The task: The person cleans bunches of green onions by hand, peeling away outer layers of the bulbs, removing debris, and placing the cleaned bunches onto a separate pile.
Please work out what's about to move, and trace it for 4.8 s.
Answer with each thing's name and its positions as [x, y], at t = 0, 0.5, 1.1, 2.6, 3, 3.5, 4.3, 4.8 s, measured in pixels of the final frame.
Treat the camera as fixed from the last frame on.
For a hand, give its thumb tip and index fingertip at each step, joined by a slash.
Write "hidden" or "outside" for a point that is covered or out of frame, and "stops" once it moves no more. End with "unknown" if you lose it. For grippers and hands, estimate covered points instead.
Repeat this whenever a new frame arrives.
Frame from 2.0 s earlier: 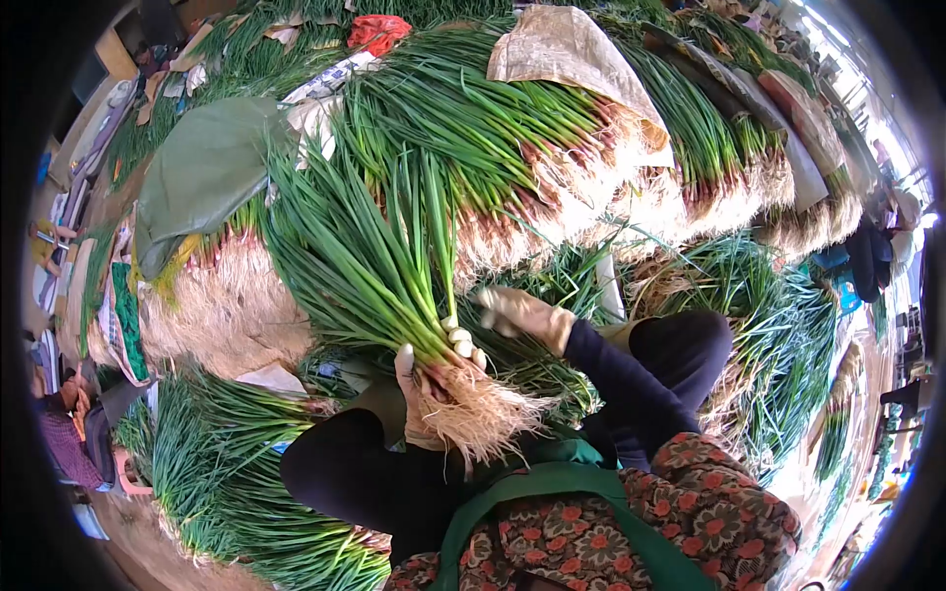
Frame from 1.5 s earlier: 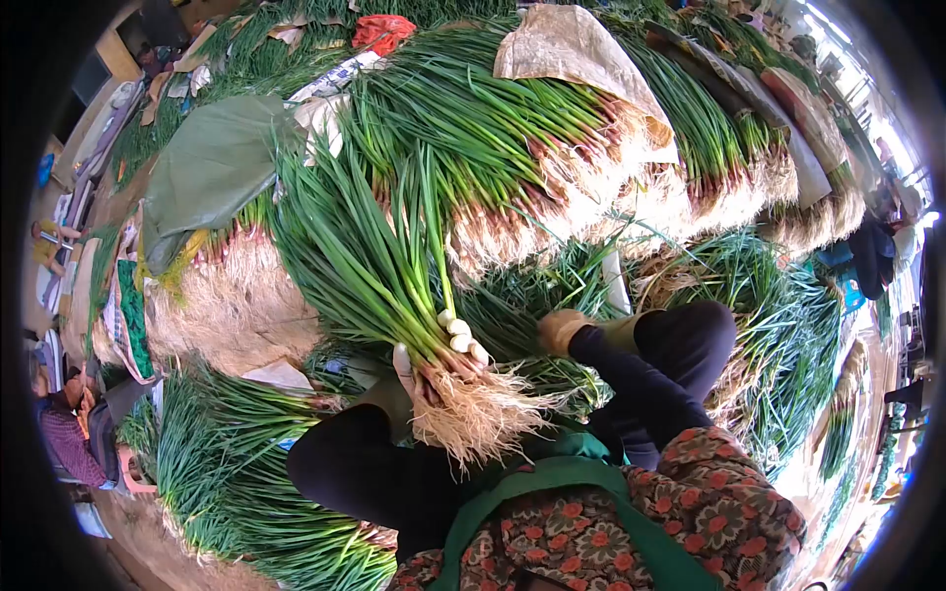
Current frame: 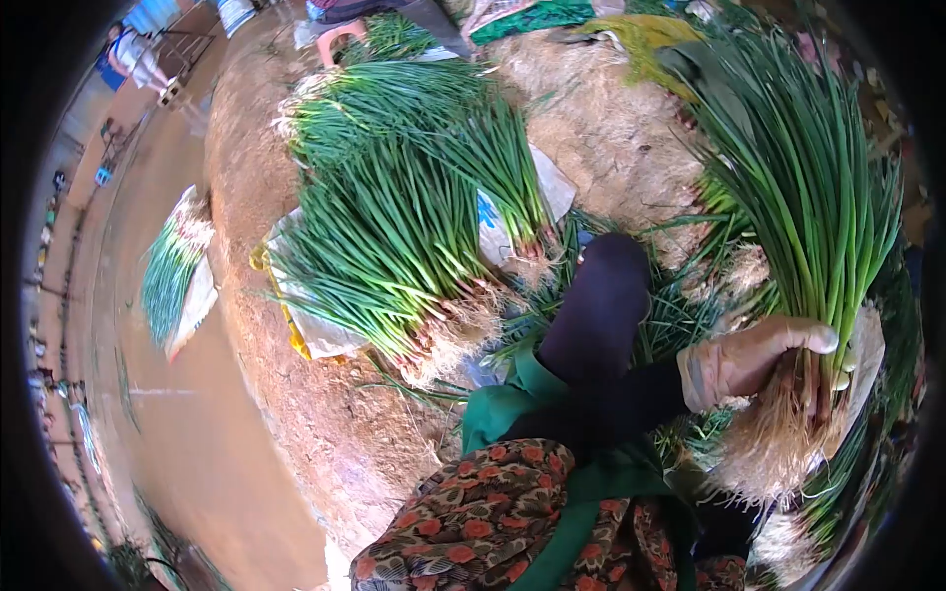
large bunch of green onions: [810, 273] [375, 124] [287, 260] [332, 293] [344, 289] [350, 285] [333, 238] hidden
left hand: [830, 337]/[843, 359] [388, 136]/[437, 131] [303, 291]/[317, 267] [347, 305]/[336, 299] [284, 354]/[282, 345] [320, 297]/[319, 298] [434, 241]/[438, 238] [738, 207]/[743, 212]
right hand: [828, 385]/[817, 388] [817, 296]/[804, 297] [703, 306]/[702, 304] [362, 309]/[360, 297] [371, 315]/[370, 310] [377, 310]/[379, 312] [391, 184]/[385, 206] [695, 400]/[700, 394]

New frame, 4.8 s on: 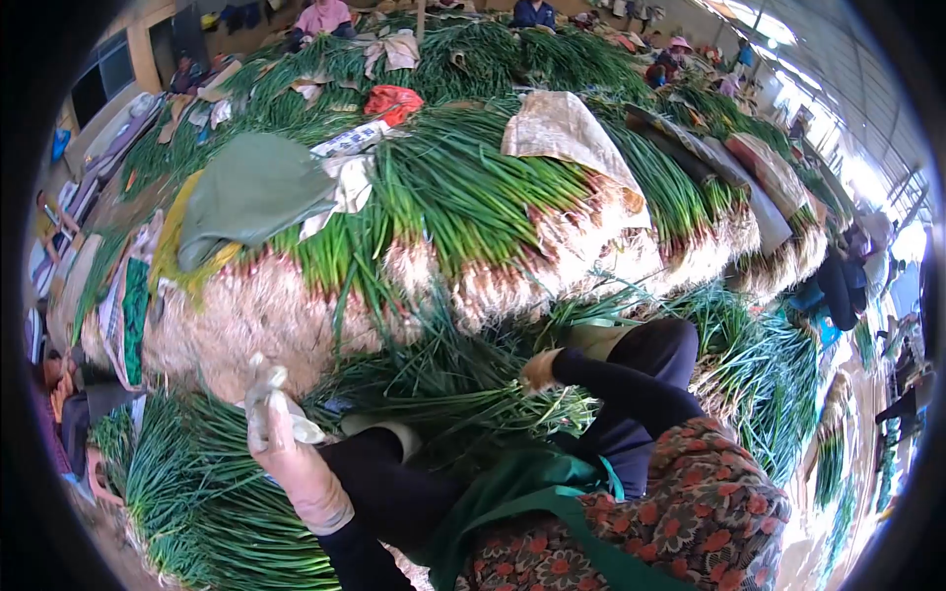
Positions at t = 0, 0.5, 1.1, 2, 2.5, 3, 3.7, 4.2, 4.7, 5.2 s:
small bunch of green onions: hidden hidden hidden hidden hidden hidden [470, 276] [453, 282] [477, 276] [440, 297]
left hand: [269, 398]/[280, 379] [456, 314]/[471, 305] [423, 342]/[417, 336] [481, 408]/[472, 395] [469, 354]/[471, 344] [490, 338]/[497, 333] [481, 321]/[496, 317] [473, 332]/[487, 336] [483, 323]/[502, 327] [474, 319]/[487, 311]
right hand: [509, 375]/[507, 364] [514, 224]/[521, 216] [538, 386]/[542, 381] [740, 334]/[743, 330] [525, 219]/[529, 216] [737, 360]/[741, 363] [505, 322]/[501, 317] [463, 308]/[469, 305] [475, 333]/[471, 330] [499, 295]/[505, 294]

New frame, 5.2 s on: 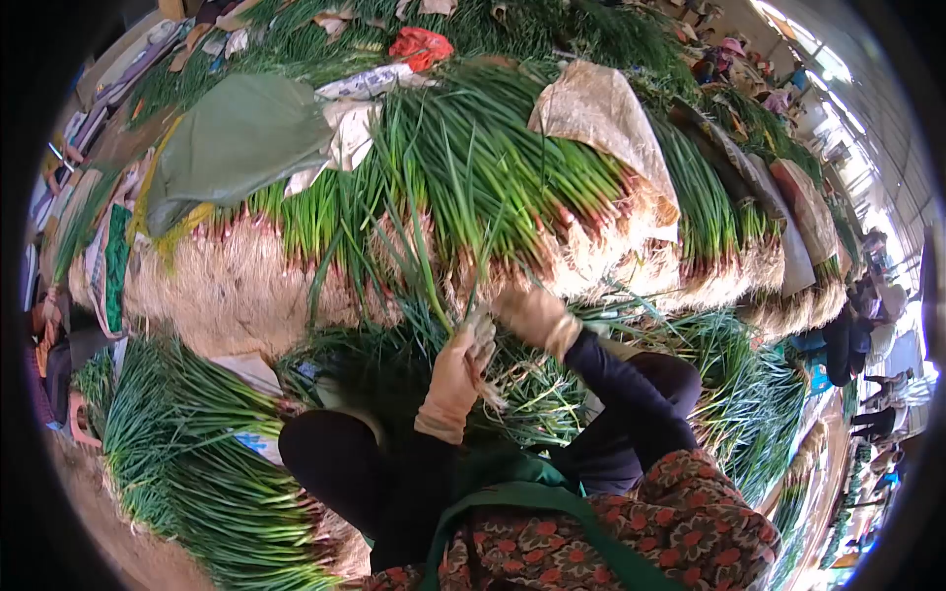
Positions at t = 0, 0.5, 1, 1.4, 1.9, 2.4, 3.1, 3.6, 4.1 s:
small bunch of green onions: [432, 295] [432, 301] [422, 302] [438, 308] [426, 308] [434, 319] [439, 327] [426, 321] [429, 317]
left hand: [466, 329]/[483, 319] [462, 333]/[473, 334] [468, 327]/[483, 315] [470, 340]/[481, 352] [475, 335]/[487, 324] [479, 349]/[476, 346] [476, 355]/[478, 352] [463, 345]/[477, 337] [470, 355]/[481, 346]
right hand: [500, 303]/[507, 300] [486, 319]/[486, 312] [500, 296]/[503, 297] [466, 317]/[468, 312] [515, 311]/[519, 306] [475, 344]/[484, 326] [493, 323]/[478, 343] [535, 285]/[541, 281] [531, 286]/[547, 281]

